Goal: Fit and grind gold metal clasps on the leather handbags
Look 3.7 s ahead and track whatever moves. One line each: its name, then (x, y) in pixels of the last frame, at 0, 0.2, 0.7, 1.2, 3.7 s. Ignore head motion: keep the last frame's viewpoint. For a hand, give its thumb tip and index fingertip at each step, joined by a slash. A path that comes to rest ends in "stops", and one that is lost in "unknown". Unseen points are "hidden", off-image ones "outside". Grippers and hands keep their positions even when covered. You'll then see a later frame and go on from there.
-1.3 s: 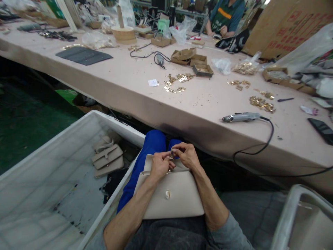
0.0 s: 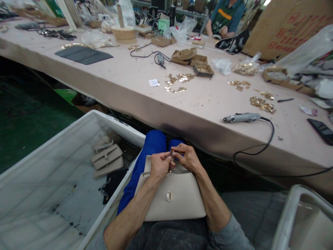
beige leather handbag: (171, 192) (172, 192) (171, 192) (172, 192) (158, 178)
right hand: (173, 153)/(170, 150) (174, 153)/(170, 150) (174, 154)/(171, 152) (174, 154)/(170, 151) (177, 159)/(174, 162)

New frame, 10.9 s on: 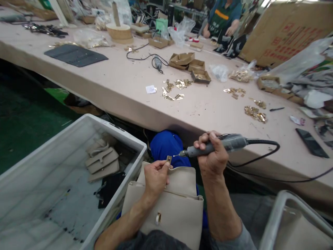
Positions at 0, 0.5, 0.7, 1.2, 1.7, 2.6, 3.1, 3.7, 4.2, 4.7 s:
gray corded rotary tool: (214, 146) (208, 151) (207, 152) (203, 153) (204, 153) (204, 154) (200, 154) (193, 150) (186, 148) (188, 148)
right hand: (211, 134)/(213, 136) (202, 140)/(201, 143) (200, 140)/(200, 142) (195, 142)/(195, 142) (195, 142)/(196, 142) (196, 144)/(196, 145) (188, 144)/(189, 145) (176, 144)/(179, 143) (167, 146)/(169, 146) (170, 147)/(173, 147)

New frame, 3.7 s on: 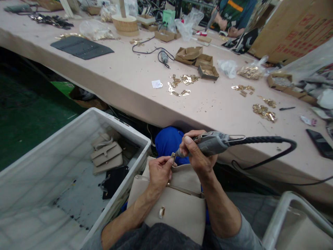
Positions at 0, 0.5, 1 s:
gray corded rotary tool: (204, 145) (196, 143) (198, 143)
right hand: (186, 138)/(188, 138) (176, 140)/(178, 140) (180, 141)/(182, 142)

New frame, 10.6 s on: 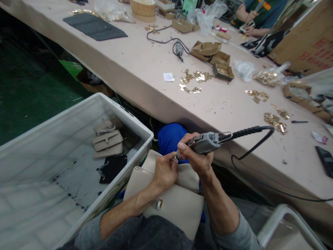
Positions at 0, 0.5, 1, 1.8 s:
gray corded rotary tool: (201, 145) (206, 147) (206, 149) (239, 155)
left hand: (176, 162)/(180, 163) (178, 162)/(181, 157) (177, 162)/(178, 153) (179, 155)/(179, 154)
right hand: (179, 145)/(184, 147) (188, 137)/(189, 142) (191, 137)/(192, 142) (241, 143)/(240, 148)

